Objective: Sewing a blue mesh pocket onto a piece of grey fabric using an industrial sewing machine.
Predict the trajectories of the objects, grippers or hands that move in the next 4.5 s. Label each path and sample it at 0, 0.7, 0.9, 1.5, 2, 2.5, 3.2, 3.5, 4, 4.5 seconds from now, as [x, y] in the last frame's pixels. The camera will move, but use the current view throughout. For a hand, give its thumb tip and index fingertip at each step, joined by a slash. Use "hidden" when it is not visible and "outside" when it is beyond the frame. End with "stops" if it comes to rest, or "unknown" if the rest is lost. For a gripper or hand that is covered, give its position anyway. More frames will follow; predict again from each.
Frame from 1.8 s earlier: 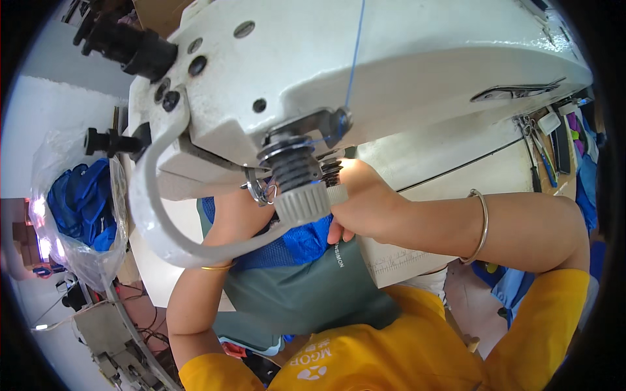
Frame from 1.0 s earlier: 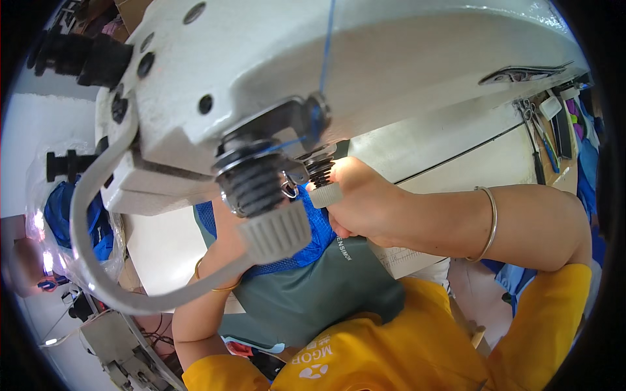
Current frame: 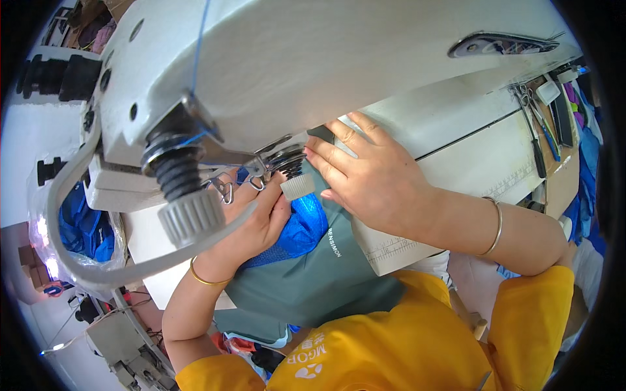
grey fabric panel: [298, 269] [285, 267] [285, 264] [283, 264] [290, 279] [298, 284] [280, 286] [287, 284] [290, 281] [292, 279]
blue mesh pocket: [274, 225] [254, 219] [253, 213] [254, 207] [247, 209] [248, 211] [243, 206] [247, 207] [244, 201] [243, 202]
left hand: [275, 196]/[283, 165] [291, 196]/[290, 171] [296, 198]/[290, 172] [302, 196]/[290, 169] [300, 248]/[308, 235] [298, 255]/[304, 246] [310, 243]/[303, 209] [313, 242]/[306, 206] [307, 233]/[307, 204] [308, 231]/[310, 199]
right hand: [326, 194]/[314, 154] [316, 193]/[323, 214] [312, 193]/[325, 207] [312, 187]/[333, 201] [345, 262]/[345, 244] [344, 284]/[351, 266] [313, 226]/[319, 244] [315, 226]/[321, 245] [345, 268]/[335, 240] [349, 265]/[338, 239]

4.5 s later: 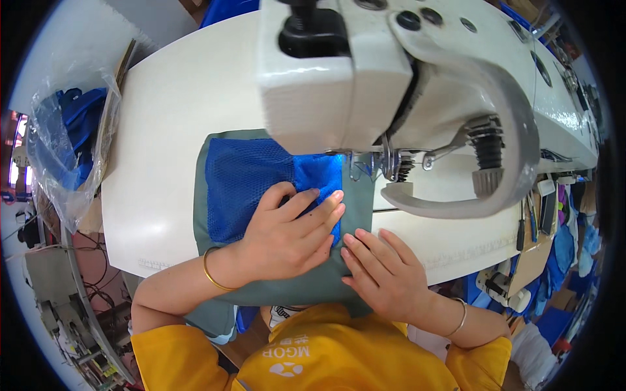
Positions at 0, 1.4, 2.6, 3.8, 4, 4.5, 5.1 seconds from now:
grey fabric panel: [293, 279] [304, 263] [305, 263] [311, 251] [307, 257] [299, 248] [302, 232]
blue mesh pocket: [272, 186] [269, 195] [269, 181] [288, 178] [270, 184] [270, 166] [265, 147]
left hand: [324, 236]/[342, 207] [311, 229]/[328, 218] [319, 230]/[328, 221] [301, 224]/[316, 218] [304, 229]/[323, 220] [322, 216]/[335, 203] [322, 191]/[329, 181]
right hand: [349, 279]/[350, 252] [355, 247]/[353, 222] [352, 268]/[348, 244] [345, 278]/[341, 249] [342, 277]/[340, 249] [352, 266]/[346, 236] [355, 246]/[344, 215]

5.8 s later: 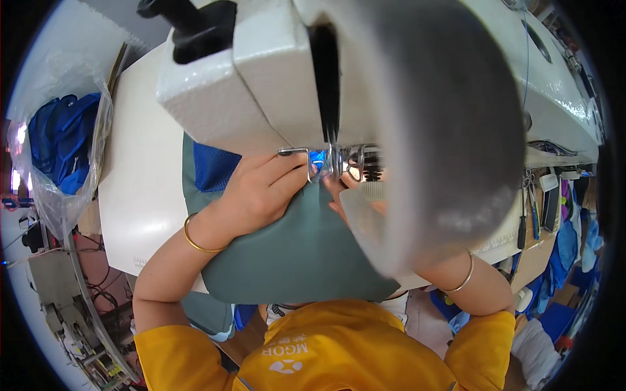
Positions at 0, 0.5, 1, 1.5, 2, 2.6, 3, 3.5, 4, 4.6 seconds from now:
grey fabric panel: [298, 215] [301, 213] [303, 209] [306, 208] [305, 200] [310, 207] [309, 208] [316, 201] stops
blue mesh pocket: [230, 164] [232, 153] [243, 136] [241, 135] [240, 131] [248, 189] [245, 181] [246, 176] [246, 178] [248, 182]
left hand: [295, 183]/[310, 168] [302, 187]/[313, 173] [305, 173]/[310, 163] [308, 170]/[314, 158] [304, 158]/[302, 146] [303, 153]/[299, 126] [303, 147]/[298, 130] [299, 181]/[308, 164] [295, 178]/[309, 159] [301, 170]/[311, 150]
right hand: [341, 205]/[344, 199] [349, 212]/[339, 188] [351, 193]/[336, 170] [360, 179]/[342, 160] [358, 194]/[339, 177] [341, 206]/[332, 172] [344, 203]/[330, 169] [353, 198]/[337, 165] [358, 193]/[342, 161] [361, 183]/[345, 155]

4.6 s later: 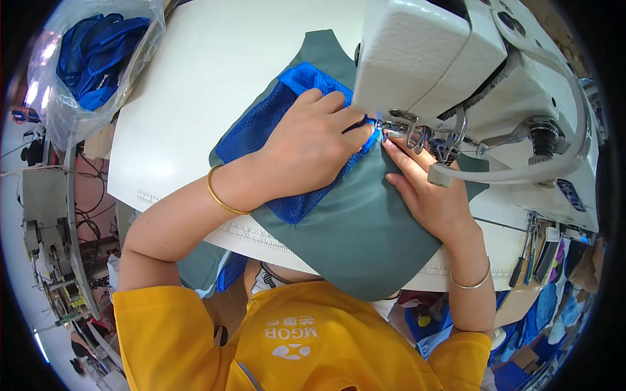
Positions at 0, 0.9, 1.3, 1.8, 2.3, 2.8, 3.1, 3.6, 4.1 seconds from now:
grey fabric panel: [352, 181] [352, 180] [365, 182] [369, 181] [370, 178] [341, 231] [341, 253] [336, 259] [325, 253]
blue mesh pocket: [293, 142] [292, 142] [296, 149] [299, 153] [302, 149] [271, 220] [278, 226] [281, 233] [274, 246]
left hand: [349, 146]/[363, 131] [345, 155]/[357, 130] [354, 160]/[362, 138] [355, 144]/[364, 122] [355, 136]/[360, 125] [305, 234]/[319, 207] [294, 253]/[296, 241] [288, 262]/[294, 266] [254, 211]/[259, 186]
right hand: [396, 176]/[391, 145] [397, 175]/[389, 144] [406, 171]/[396, 144] [412, 162]/[402, 142] [417, 154]/[411, 144] [382, 234]/[364, 209] [374, 267]/[367, 248] [377, 272]/[368, 260] [329, 255]/[326, 234]

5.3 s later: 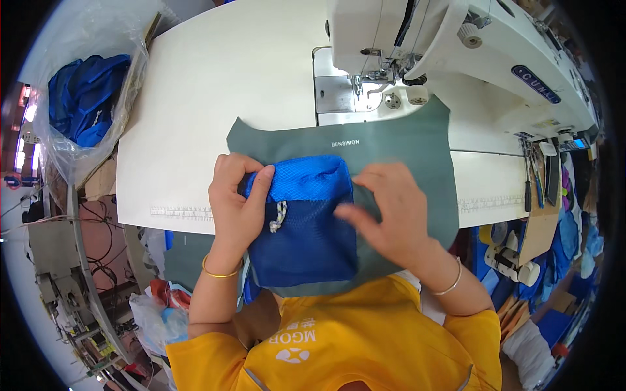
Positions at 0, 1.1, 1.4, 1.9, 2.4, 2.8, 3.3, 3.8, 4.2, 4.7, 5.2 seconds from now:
grey fabric panel: [357, 195] [237, 165] [275, 162] [262, 171] [290, 165] [277, 171] [277, 171] [282, 191] [294, 170] [299, 181] [299, 181]
blue mesh pocket: [301, 220] [188, 148] [211, 152] [198, 172] [215, 174] [235, 214] stops
blue mesh pocket: hidden [536, 271] [536, 271] [535, 264] [577, 289] [482, 292] [379, 306] [351, 283] [375, 266] [375, 281] [382, 316]
left hand: [268, 172]/[261, 175] [205, 157]/[208, 128] [282, 178]/[287, 143] [273, 187]/[281, 152] [297, 193]/[304, 152] [429, 330]/[442, 216] [316, 325]/[340, 287] [320, 296]/[306, 276] [341, 282]/[350, 248] [320, 288]/[324, 246] [323, 325]/[335, 295]
right hand: [352, 194]/[361, 177] [516, 273]/[516, 271] [514, 297]/[512, 294] [519, 287]/[518, 285] [564, 315]/[565, 314] [521, 275]/[518, 245] [423, 349]/[432, 362] [362, 215]/[365, 170] [370, 139]/[373, 107] [403, 218]/[381, 198] [398, 286]/[383, 268]

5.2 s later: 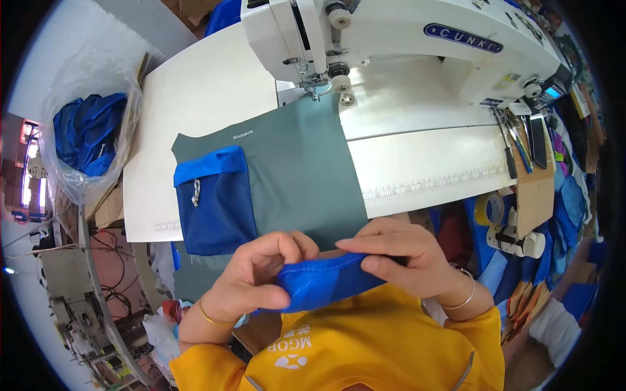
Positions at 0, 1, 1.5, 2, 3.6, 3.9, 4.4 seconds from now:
blue mesh pocket: [328, 279] [327, 283] [316, 274] [324, 277] [320, 272] stops
left hand: [280, 292]/[299, 271] [326, 324]/[333, 283] [321, 304]/[325, 293] [315, 307]/[308, 268] [323, 310]/[323, 293] [318, 308]/[319, 293] [318, 308]/[320, 297]
right hand: [365, 263]/[343, 244] [338, 317]/[344, 294] [329, 309]/[330, 268] [350, 315]/[345, 279] [341, 303]/[337, 289] stops

